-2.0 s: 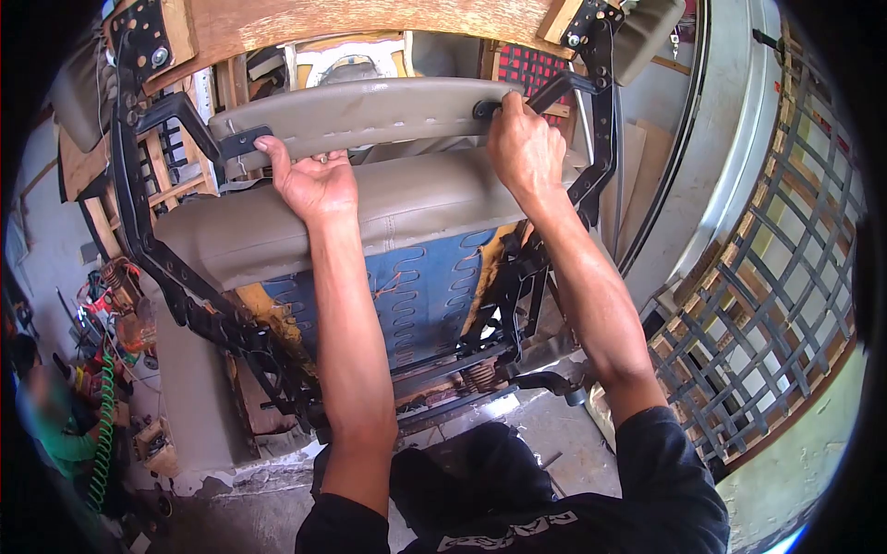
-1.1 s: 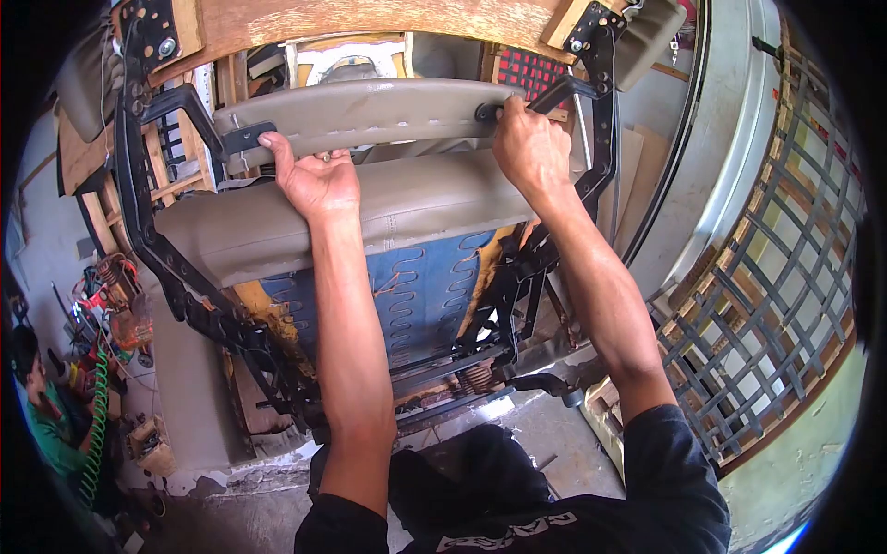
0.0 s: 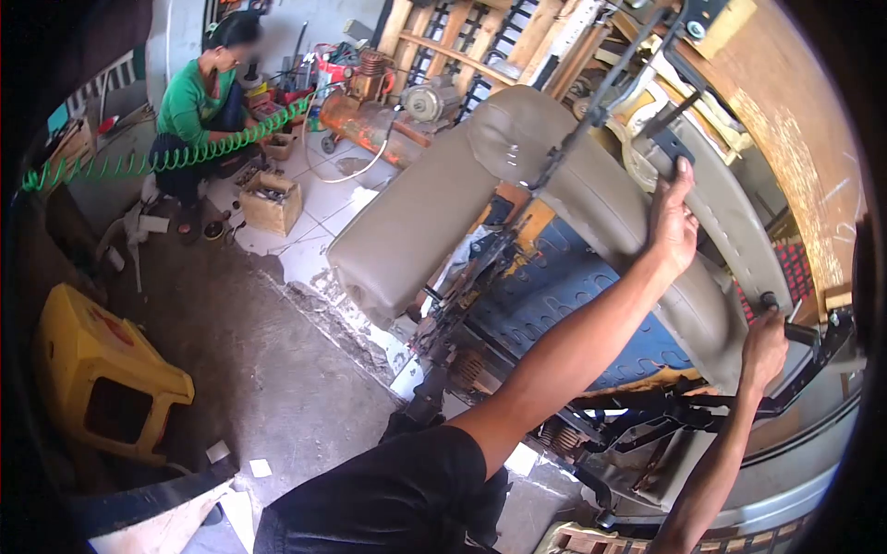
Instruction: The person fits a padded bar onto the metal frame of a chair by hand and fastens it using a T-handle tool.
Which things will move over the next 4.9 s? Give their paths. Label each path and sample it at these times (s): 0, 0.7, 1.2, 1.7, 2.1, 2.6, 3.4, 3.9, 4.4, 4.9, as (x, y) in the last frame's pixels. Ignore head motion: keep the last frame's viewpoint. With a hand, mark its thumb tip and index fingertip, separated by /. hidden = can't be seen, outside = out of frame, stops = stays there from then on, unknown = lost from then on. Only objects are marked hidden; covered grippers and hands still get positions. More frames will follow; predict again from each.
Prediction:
right hand: (772, 303)/(772, 315) (773, 301)/(774, 307) (773, 305)/(776, 311) (774, 310)/(778, 319) (736, 284)/(738, 277) (702, 242)/(693, 215) (701, 247)/(700, 236) (698, 244)/(698, 237) (700, 240)/(702, 225) (698, 242)/(694, 226)

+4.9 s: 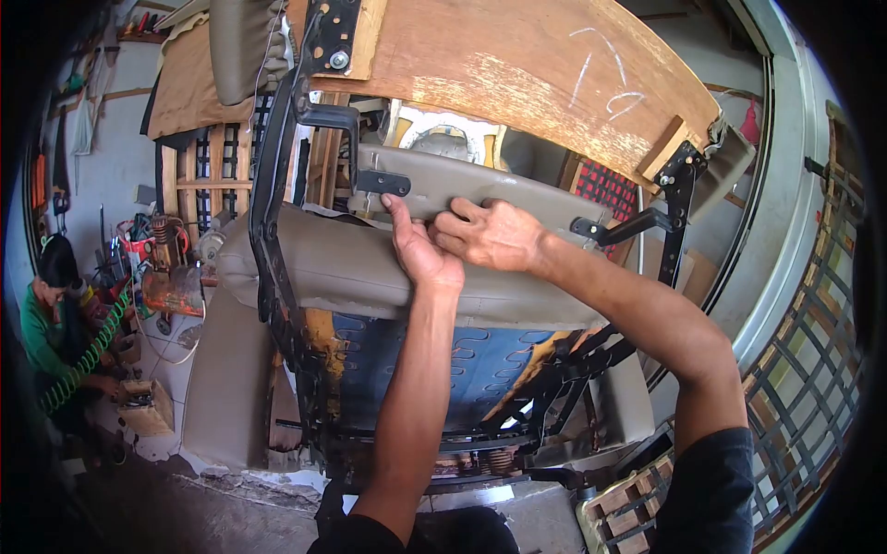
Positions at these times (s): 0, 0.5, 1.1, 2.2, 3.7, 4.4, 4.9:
grey-brown padded bar: (482, 188) (480, 190) (480, 188) (491, 193) (501, 194) stops
left hand: (385, 194)/(417, 171) (384, 193)/(415, 171) (381, 196)/(412, 176) (380, 205)/(402, 175) (362, 201)/(392, 161) stops
right hand: (461, 242)/(448, 231) (462, 243)/(453, 231) (459, 246)/(446, 233) (388, 203)/(375, 184) (375, 196)/(388, 173) (382, 188)/(393, 169) (388, 188)/(397, 170)

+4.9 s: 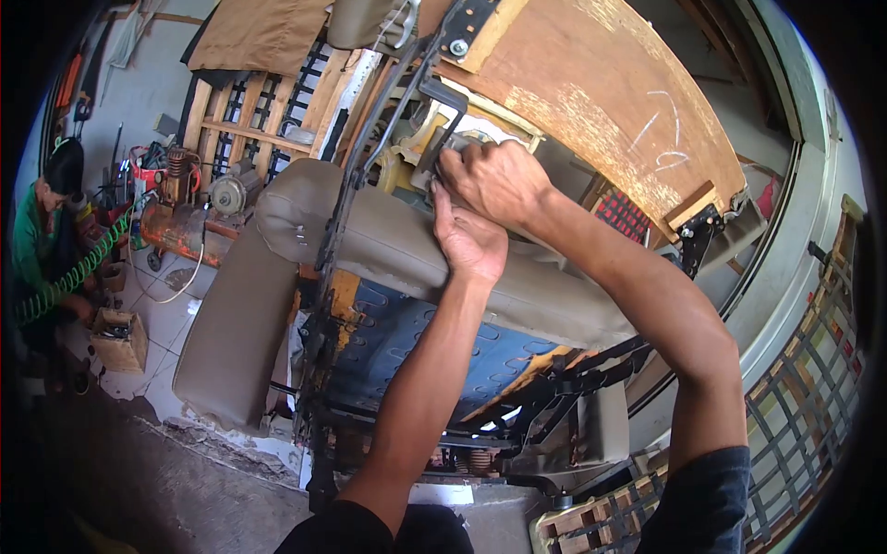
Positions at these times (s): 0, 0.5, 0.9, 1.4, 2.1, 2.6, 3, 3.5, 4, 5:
grey-brown padded bar: (560, 206) (559, 207) (522, 208) (496, 181) (501, 186) (503, 195) (508, 205) (506, 206) (503, 203) (523, 210)
T-handle socket wrench: hidden hidden outside outside outside (701, 495) (753, 384) (739, 365) (740, 363) (727, 367)
left hand: (433, 181)/(461, 153) (432, 183)/(463, 157) (450, 176)/(479, 159) (510, 227)/(489, 217) (606, 268)/(610, 229) (605, 266)/(610, 227) (609, 266)/(613, 230) (608, 267)/(612, 229) (608, 269)/(612, 231) (629, 261)/(636, 228)
right hand: (458, 176)/(470, 162) (450, 178)/(469, 162) (500, 360)/(531, 364) outside outside (668, 494)/(667, 483) (689, 344)/(698, 334) (674, 325)/(682, 317) (673, 324)/(684, 315) (664, 322)/(674, 314)

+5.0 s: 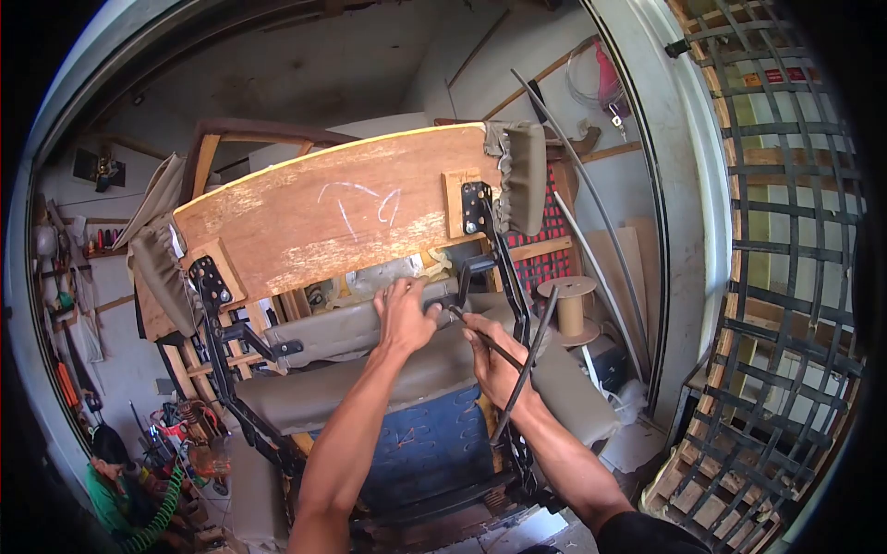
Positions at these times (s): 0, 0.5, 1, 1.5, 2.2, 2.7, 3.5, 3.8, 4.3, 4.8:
T-handle socket wrench: (496, 348) (499, 356) (499, 357) (499, 357) (511, 356) (513, 352) (498, 342) (491, 346) (475, 328) (503, 389)

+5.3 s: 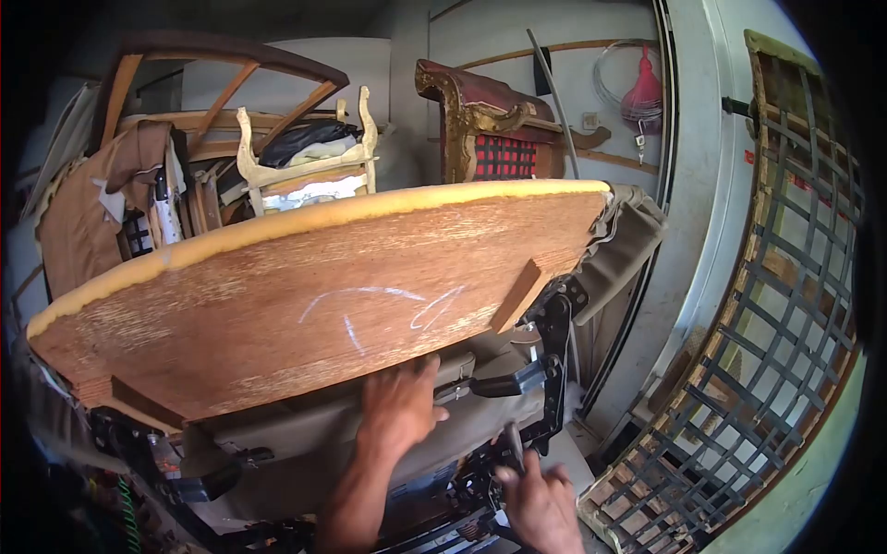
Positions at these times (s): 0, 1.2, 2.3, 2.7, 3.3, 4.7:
T-handle socket wrench: (516, 450) (462, 394) (535, 509) (534, 508) (516, 490) (518, 487)
left hand: (442, 402)/(429, 354) (443, 396)/(440, 370) (443, 397)/(440, 366) (438, 394)/(438, 370) (434, 392)/(440, 377) (434, 394)/(439, 378)
right hand: (510, 465)/(522, 457) (453, 398)/(465, 395) (482, 438)/(486, 435) (480, 435)/(489, 433) (469, 418)/(477, 412) (464, 415)/(476, 413)

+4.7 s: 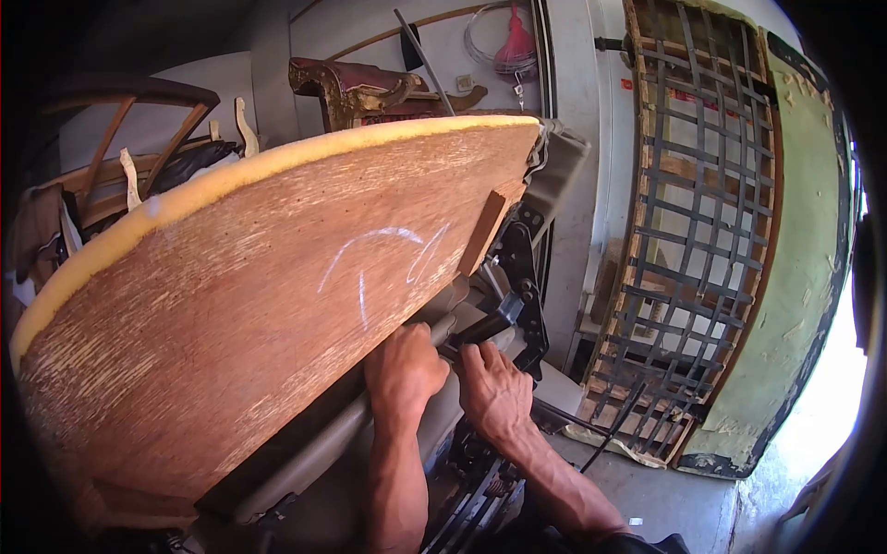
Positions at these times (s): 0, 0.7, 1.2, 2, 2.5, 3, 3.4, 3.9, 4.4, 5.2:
T-handle socket wrench: (543, 406) (542, 416) (537, 409) (543, 400) (538, 402) (547, 413) (537, 393) (526, 388) (526, 410) (534, 402)
left hand: (425, 357)/(422, 341) (424, 358)/(421, 341) (422, 358)/(421, 343) (424, 357)/(419, 343) (423, 359)/(420, 344) (447, 340)/(436, 327) (465, 373)/(469, 359) (475, 357)/(481, 360) (477, 360)/(478, 363) (508, 373)/(512, 366)
right hand: (462, 365)/(472, 358) (460, 368)/(474, 368) (460, 366)/(471, 361) (459, 362)/(472, 356) (457, 363)/(471, 358) (459, 358)/(475, 345) (467, 362)/(476, 353) (609, 366)/(590, 337) (594, 446)/(591, 431) (616, 440)/(639, 411)

